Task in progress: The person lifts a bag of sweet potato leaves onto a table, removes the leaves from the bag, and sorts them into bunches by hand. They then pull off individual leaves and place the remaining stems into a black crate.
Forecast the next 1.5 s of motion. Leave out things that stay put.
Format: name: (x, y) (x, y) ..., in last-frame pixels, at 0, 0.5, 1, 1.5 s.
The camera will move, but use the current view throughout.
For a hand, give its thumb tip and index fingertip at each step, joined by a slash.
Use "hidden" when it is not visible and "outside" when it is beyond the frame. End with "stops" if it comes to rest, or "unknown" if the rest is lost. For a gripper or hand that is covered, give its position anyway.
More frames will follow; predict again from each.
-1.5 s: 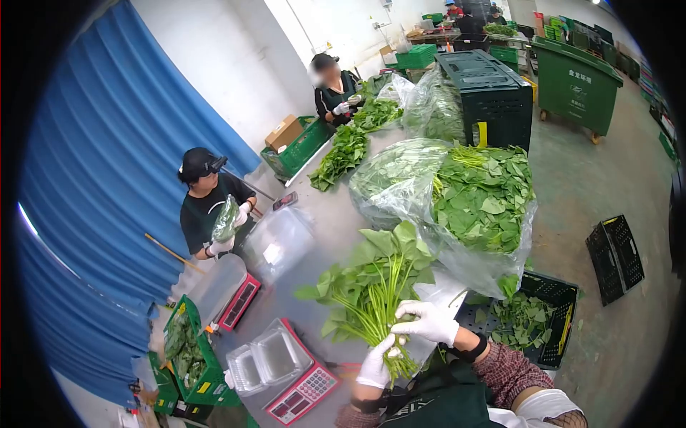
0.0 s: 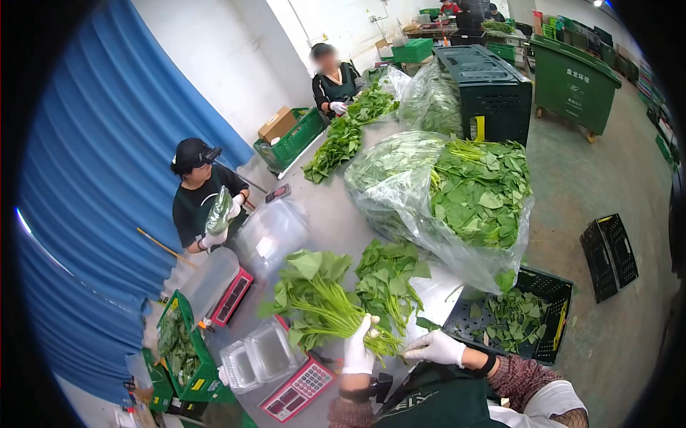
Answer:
bunch of long-stemmed sweet potato leaves: (327, 307) (315, 305) (300, 309) (308, 312)
left hand: (366, 318)/(367, 316) (350, 318)/(354, 317) (336, 320)/(339, 321) (330, 325)/(334, 329)
right hand: (408, 356)/(406, 353) (496, 322)/(496, 305) (431, 350)/(424, 343) (414, 300)/(422, 296)

